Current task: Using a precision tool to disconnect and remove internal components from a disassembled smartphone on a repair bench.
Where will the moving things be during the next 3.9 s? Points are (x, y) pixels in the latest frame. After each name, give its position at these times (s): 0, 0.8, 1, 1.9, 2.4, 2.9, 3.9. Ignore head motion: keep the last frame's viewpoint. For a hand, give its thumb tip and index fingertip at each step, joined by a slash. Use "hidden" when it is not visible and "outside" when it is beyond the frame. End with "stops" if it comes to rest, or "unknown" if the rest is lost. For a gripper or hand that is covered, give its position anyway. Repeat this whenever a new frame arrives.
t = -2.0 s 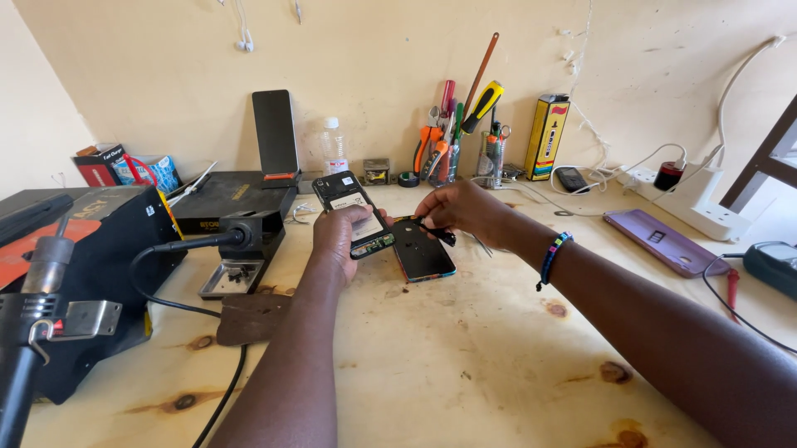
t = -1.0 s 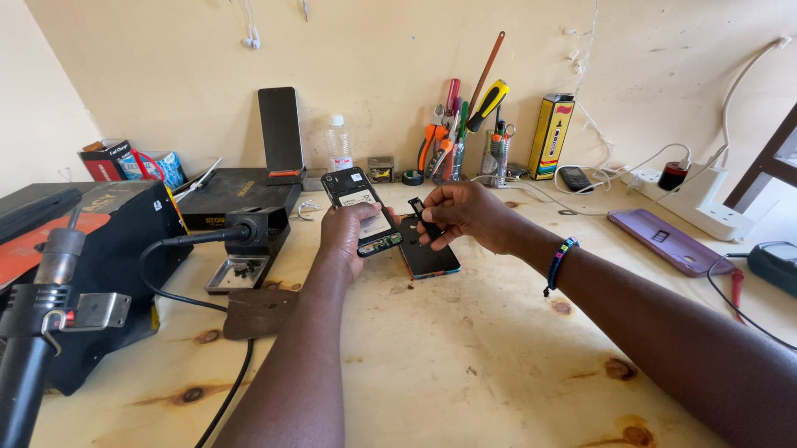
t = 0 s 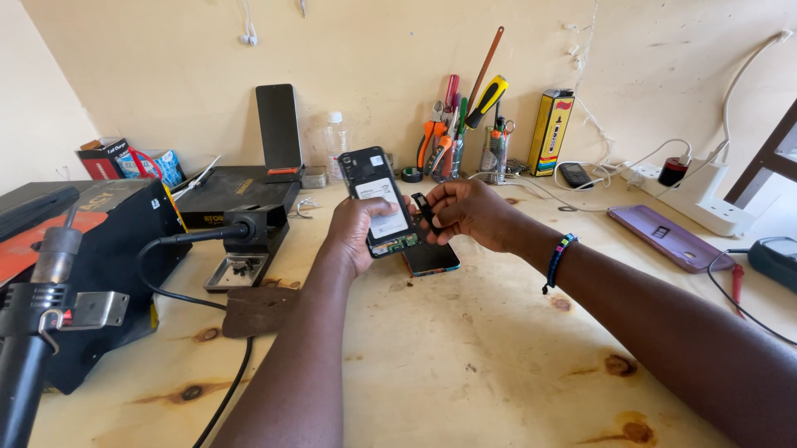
left hand: (405, 209)/(393, 187) (424, 197)/(398, 188) (423, 192)/(400, 182) (432, 202)/(411, 182) (432, 205)/(414, 184) (428, 211)/(412, 191) (421, 215)/(404, 200)
right hand: (434, 224)/(426, 206) (435, 206)/(426, 192) (437, 206)/(425, 193) (438, 215)/(427, 205) (439, 218)/(427, 207) (437, 228)/(423, 214) (471, 219)/(478, 220)

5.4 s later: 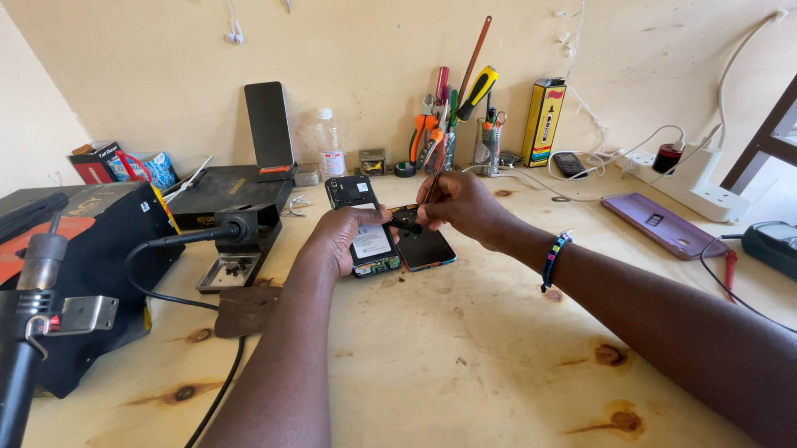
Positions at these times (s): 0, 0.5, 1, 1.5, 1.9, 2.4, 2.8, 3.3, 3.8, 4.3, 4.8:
opened black smartphone with white battery label: (362, 225) (368, 211) (367, 209) (366, 208) (368, 208) (366, 210) (366, 208) (366, 209) (348, 206) (347, 206) (362, 212)
small black plastic speaker cover: (405, 224) (416, 210) (418, 207) (417, 206) (416, 204) (410, 195) (412, 198) (418, 245) (413, 246) (406, 234) (417, 213)
metal tweezers: (432, 189) (450, 155) (450, 218) (458, 232) stops
left hand: (396, 221)/(389, 210) (407, 209)/(399, 192) (407, 205)/(397, 186) (407, 204)/(394, 184) (409, 203)/(396, 185) (398, 192)/(394, 185) (400, 198)/(392, 184) (407, 199)/(395, 186) (382, 189)/(371, 185) (379, 189)/(367, 183) (397, 206)/(389, 192)
right hand: (416, 215)/(417, 201) (428, 176)/(426, 170) (457, 235)/(462, 238) (431, 193)/(424, 201) (430, 204)/(429, 197) (430, 206)/(432, 192) (431, 214)/(429, 192) (427, 207)/(420, 196) (410, 246)/(418, 244) (414, 236)/(424, 239) (433, 209)/(424, 211)

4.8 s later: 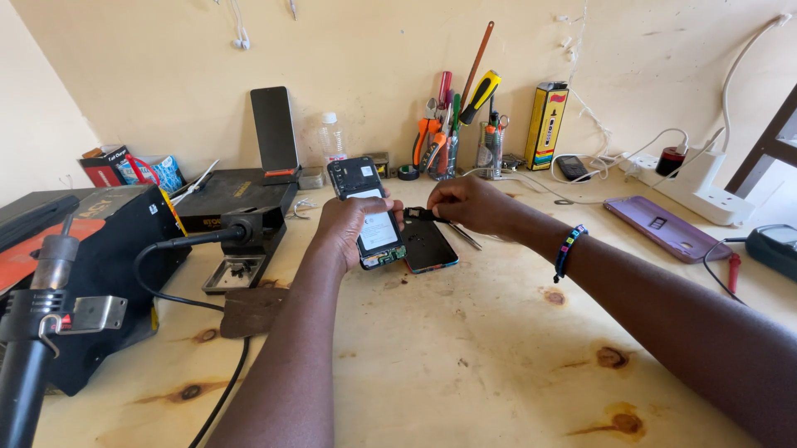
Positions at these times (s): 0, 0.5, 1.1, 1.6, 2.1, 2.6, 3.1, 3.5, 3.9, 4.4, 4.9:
small black plastic speaker cover: (421, 214) (422, 212) (411, 211) (411, 217) (406, 196) (419, 194) (405, 217) (389, 231) (382, 242) stops
left hand: (401, 207)/(393, 193) (420, 216)/(403, 201) (418, 207)/(389, 203) (425, 210)/(397, 204) (398, 200)/(367, 197) (418, 194)/(393, 190) (382, 180)/(381, 183) stops
right hand: (436, 210)/(428, 212) (436, 205)/(426, 207) (415, 209)/(418, 208) (417, 210)/(426, 213) (427, 233)/(433, 232) (434, 194)/(424, 182) (419, 207)/(419, 206) (406, 218)/(411, 225) (398, 228)/(408, 234) (395, 235)/(403, 239) (396, 234)/(401, 239)

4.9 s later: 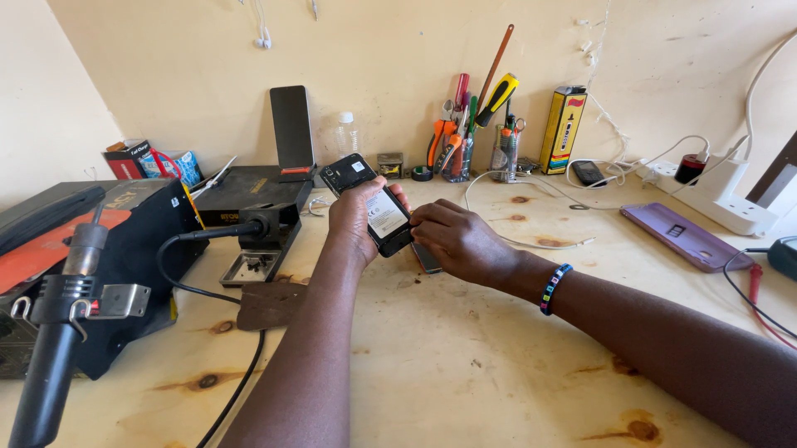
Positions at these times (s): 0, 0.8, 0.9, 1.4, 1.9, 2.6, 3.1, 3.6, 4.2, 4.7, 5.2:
small black plastic speaker cover: (397, 241) (409, 221) (403, 231) (396, 243) (396, 244) (395, 246) (397, 247) (399, 249) (398, 244) (398, 242) (402, 237)
right hand: (412, 233)/(417, 239) (424, 216)/(424, 213) (423, 223)/(420, 221) (419, 228)/(409, 233) (415, 229)/(407, 234) (411, 237)/(406, 235) (409, 237)/(403, 230) (411, 244)/(406, 237) (413, 238)/(413, 238) (412, 230)/(410, 225) (419, 221)/(413, 221)

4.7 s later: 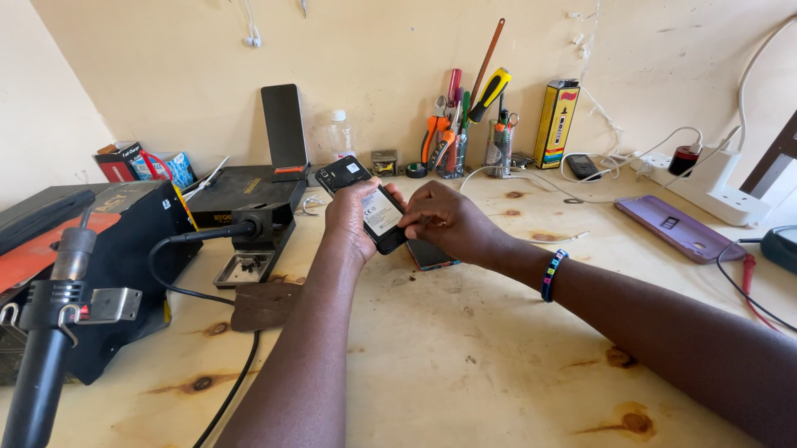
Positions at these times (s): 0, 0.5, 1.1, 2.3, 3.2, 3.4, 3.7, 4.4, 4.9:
opened black smartphone with white battery label: (366, 204) (365, 200) (400, 172) (399, 168) (390, 167) (391, 167) (390, 165) (396, 167) (399, 167)
small black plastic speaker cover: (391, 240) (395, 235) (425, 209) (419, 211) stops
left hand: (383, 180)/(384, 182) (382, 175)/(384, 174) (419, 208)/(411, 180) (405, 222)/(403, 183) (418, 210)/(400, 181) stops
right hand: (405, 228)/(403, 223) (412, 219)/(406, 219) (438, 199)/(433, 197) (435, 203)/(427, 200) (433, 204)/(419, 201) (433, 205)/(417, 201) (431, 205)/(416, 199) (426, 210)/(420, 207) (430, 211)/(422, 208)

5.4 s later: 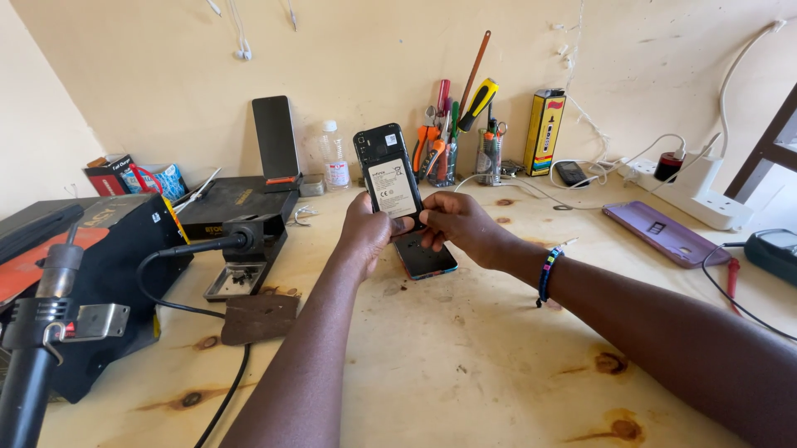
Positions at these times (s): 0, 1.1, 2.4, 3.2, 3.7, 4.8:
opened black smartphone with white battery label: (389, 179) (378, 169) (393, 164) (367, 191) (374, 188) (364, 193)
small black plastic speaker cover: (410, 225) (403, 213) (411, 214) (393, 237) (394, 238) (389, 242)
left hand: (413, 219)/(393, 195) (402, 212)/(381, 187) (410, 220)/(397, 174) (357, 159)/(385, 157) (372, 155)/(399, 154) (354, 156)/(386, 160)
right hand: (420, 214)/(416, 215) (420, 218)/(407, 202) (423, 209)/(419, 200) (413, 229)/(401, 215) stops

